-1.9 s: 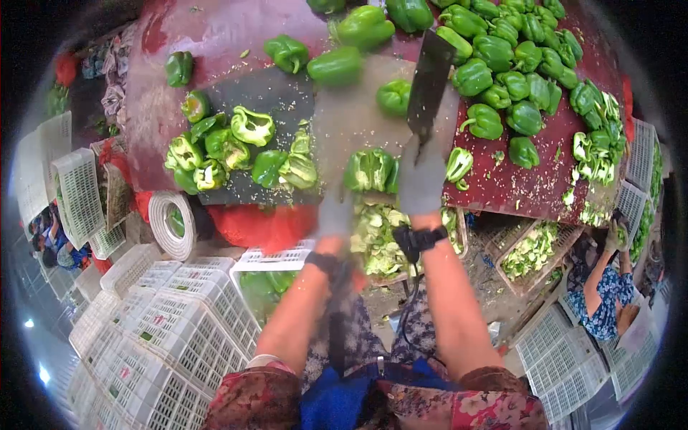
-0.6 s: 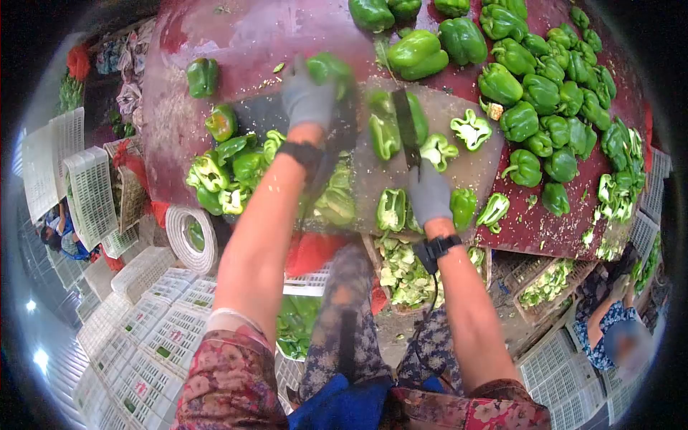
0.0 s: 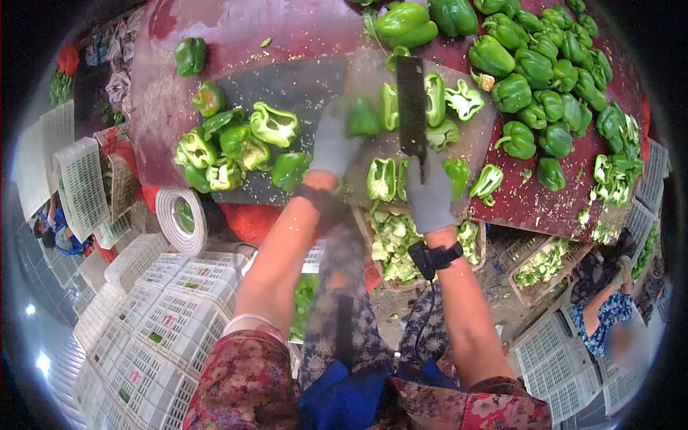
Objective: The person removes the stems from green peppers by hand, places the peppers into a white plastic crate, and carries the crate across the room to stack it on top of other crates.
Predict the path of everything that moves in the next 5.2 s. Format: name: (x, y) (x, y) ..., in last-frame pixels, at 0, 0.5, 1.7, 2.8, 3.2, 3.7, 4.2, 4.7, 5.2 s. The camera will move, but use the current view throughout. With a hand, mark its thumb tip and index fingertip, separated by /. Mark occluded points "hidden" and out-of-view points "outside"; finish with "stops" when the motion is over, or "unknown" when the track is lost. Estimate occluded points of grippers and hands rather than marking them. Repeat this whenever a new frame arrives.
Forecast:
cleaver with yellow handle: (411, 110) (365, 117) (422, 228) (427, 169) (524, 172) (503, 229) (509, 235) stops
large green bell pepper: (405, 26) (405, 26) (348, 190) (390, 194) hidden hidden hidden hidden hidden
green pepper half: hidden hidden hidden (382, 198) (380, 217) (417, 260) (394, 303) (390, 308) (400, 308)
left hand: (360, 137)/(349, 93) (332, 129)/(318, 99) (358, 199)/(345, 179) (392, 204)/(373, 191) (380, 225)/(373, 209) (415, 272)/(414, 256) (378, 336)/(387, 309) (392, 306)/(406, 297) (400, 301)/(412, 293)
right hand: (415, 159)/(419, 149) (371, 159)/(378, 160) (449, 253)/(447, 243) (445, 233)/(446, 224) (525, 222)/(525, 217) (482, 287)/(486, 278) (409, 296)/(407, 272) (396, 320)/(391, 307) (408, 319)/(411, 315)

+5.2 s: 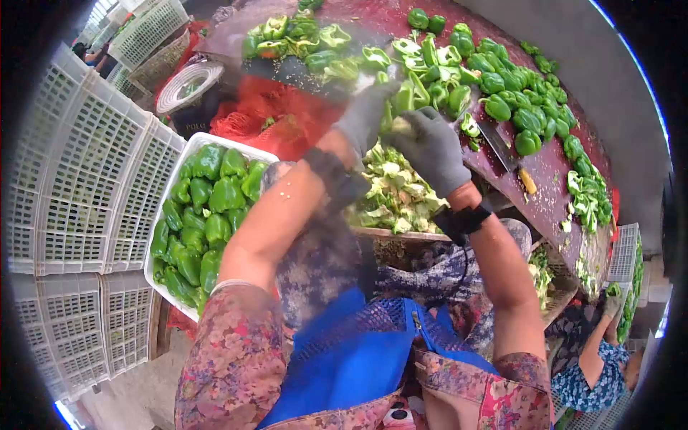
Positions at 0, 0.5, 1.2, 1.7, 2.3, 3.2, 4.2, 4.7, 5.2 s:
green pepper half: (388, 113) (371, 129) (167, 168) (206, 157) hidden hidden hidden hidden hidden
green pepper half: (419, 95) (419, 95) (419, 95) (419, 95) (415, 98) (383, 130) (208, 146) (204, 157) hidden
green pepper half: hidden hidden hidden (438, 95) (438, 95) (438, 95) (454, 110) (378, 151) (367, 144)
left hand: (396, 84)/(408, 91) (352, 98)/(365, 104) (180, 158)/(156, 166) (197, 151)/(192, 142) (219, 114)/(213, 105) (384, 124)/(388, 112) (216, 165)/(202, 145) (377, 123)/(402, 126) (335, 126)/(348, 129)
right hand: (392, 141)/(403, 117) (431, 112)/(435, 114) (410, 167)/(413, 153) (412, 153)/(418, 147) (427, 91)/(428, 88) (386, 142)/(388, 128) (472, 97)/(461, 99) (399, 176)/(385, 153) (391, 164)/(391, 153)

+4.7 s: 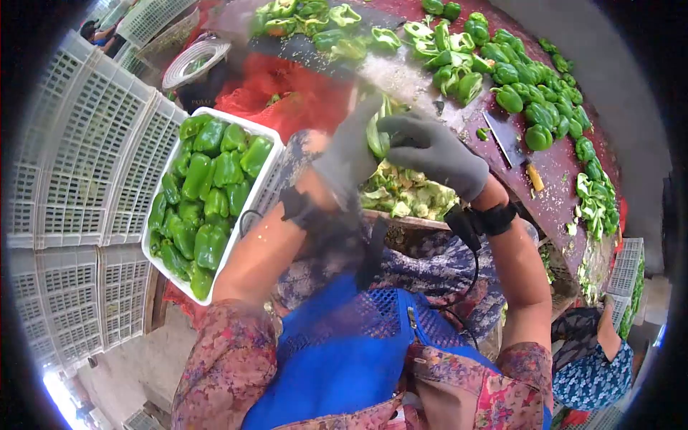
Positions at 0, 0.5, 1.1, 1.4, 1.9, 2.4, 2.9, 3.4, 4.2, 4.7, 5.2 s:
green pepper half: (378, 129) (367, 122) (179, 172) (179, 166) hidden hidden hidden hidden hidden hidden hidden
green pepper half: (447, 78) (447, 78) (447, 78) (447, 78) (447, 78) (447, 78) (447, 78) (447, 75) (416, 90) (399, 135) (390, 140)
left hand: (376, 99)/(403, 104) (332, 101)/(345, 104) (187, 163)/(173, 158) (191, 166)/(186, 158) (201, 170)/(177, 162) (230, 206)/(211, 192) (232, 182)/(216, 163) (235, 181)/(216, 163) (412, 62)/(428, 76) (408, 98)/(420, 105) (394, 107)/(407, 114)
right hand: (395, 154)/(382, 130) (389, 141)/(389, 130) (422, 156)/(421, 136) (418, 142)/(419, 128) (424, 143)/(422, 132) (416, 147)/(414, 138) (418, 121)/(419, 111) (432, 80)/(446, 84) (426, 111)/(429, 85) (397, 147)/(392, 120) (384, 157)/(384, 134)

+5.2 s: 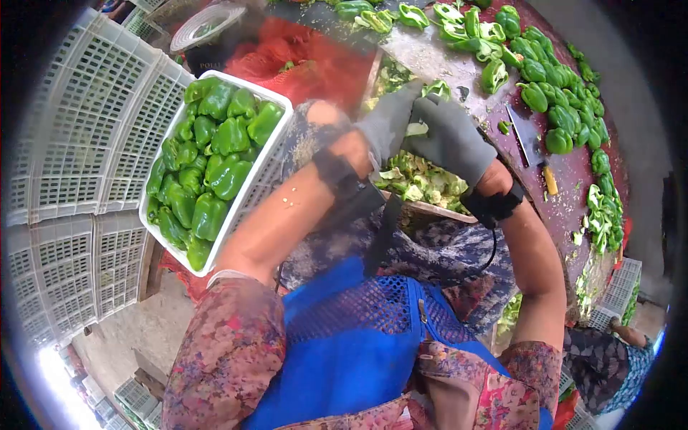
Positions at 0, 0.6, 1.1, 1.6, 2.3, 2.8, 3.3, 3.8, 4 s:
green pepper half: (415, 120) (374, 90) (162, 225) (165, 217) hidden hidden hidden hidden hidden
green pepper piece: (435, 90) (435, 90) (435, 90) (438, 95) (386, 116) (369, 129) (134, 185) hidden hidden
left hand: (424, 86)/(436, 96) (338, 74)/(346, 72) (172, 223)/(159, 225) (186, 221)/(168, 216) (380, 113)/(386, 85) (383, 143)/(375, 89) (137, 175)/(132, 177) (161, 204)/(157, 198) (150, 198)/(149, 193)
right hand: (406, 139)/(409, 114) (458, 151)/(463, 149) (450, 122)/(455, 111) (443, 100)/(446, 85) (386, 146)/(388, 115) (384, 149)/(387, 137) (453, 145)/(458, 135) (460, 107)/(467, 103) (474, 77)/(487, 76)

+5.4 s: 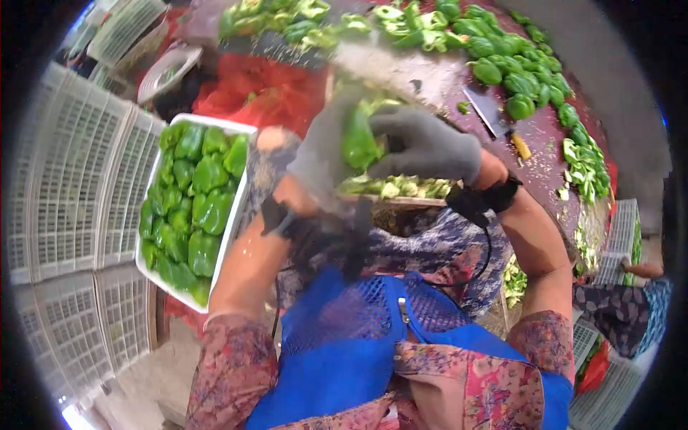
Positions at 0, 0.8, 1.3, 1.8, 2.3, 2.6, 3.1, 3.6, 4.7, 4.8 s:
green pepper half: (362, 138) (356, 114) (167, 140) (166, 137) hidden hidden hidden hidden hidden hidden
green pepper half: (434, 40) (434, 40) (434, 40) (434, 40) (434, 40) (430, 38) (435, 64) (412, 71) (334, 108) (335, 118)
left hand: (375, 127)/(370, 102) (330, 83)/(336, 81) (174, 131)/(163, 138) (232, 137)/(220, 128) (239, 136)/(224, 117) (233, 141)/(223, 125) (266, 78)/(265, 56) (301, 90)/(303, 63) (353, 112)/(347, 120) (349, 115)/(345, 115)
right hand: (374, 176)/(377, 145) (362, 137)/(374, 117) (412, 140)/(420, 120) (410, 138)/(415, 121) (438, 66)/(445, 59) (430, 44)/(432, 28) (448, 67)/(446, 62) (410, 64)/(421, 59) (356, 156)/(337, 128) (358, 163)/(338, 138)

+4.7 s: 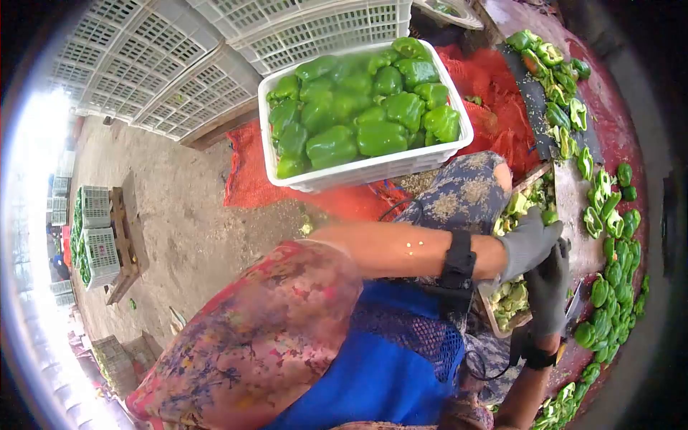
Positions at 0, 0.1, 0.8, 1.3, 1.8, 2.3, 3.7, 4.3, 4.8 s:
green pepper half: (548, 217) (543, 223) (528, 175) (490, 126) (266, 51) (276, 76) (280, 85) stops
left hand: (552, 235)/(536, 225) (550, 235)/(541, 224) (529, 171)/(518, 150) (494, 119)/(493, 120) (271, 54)/(262, 43) (287, 78)/(279, 67) (337, 74)/(337, 59) (349, 80)/(341, 61) (352, 72)/(345, 55)
right hand: (526, 260)/(538, 231) (522, 265)/(531, 236) (576, 239)/(589, 235) (498, 183)/(504, 157) (541, 220)/(542, 210) (555, 286)/(557, 279) (439, 103)/(444, 83) (411, 53)/(412, 38) (415, 68)/(412, 56)

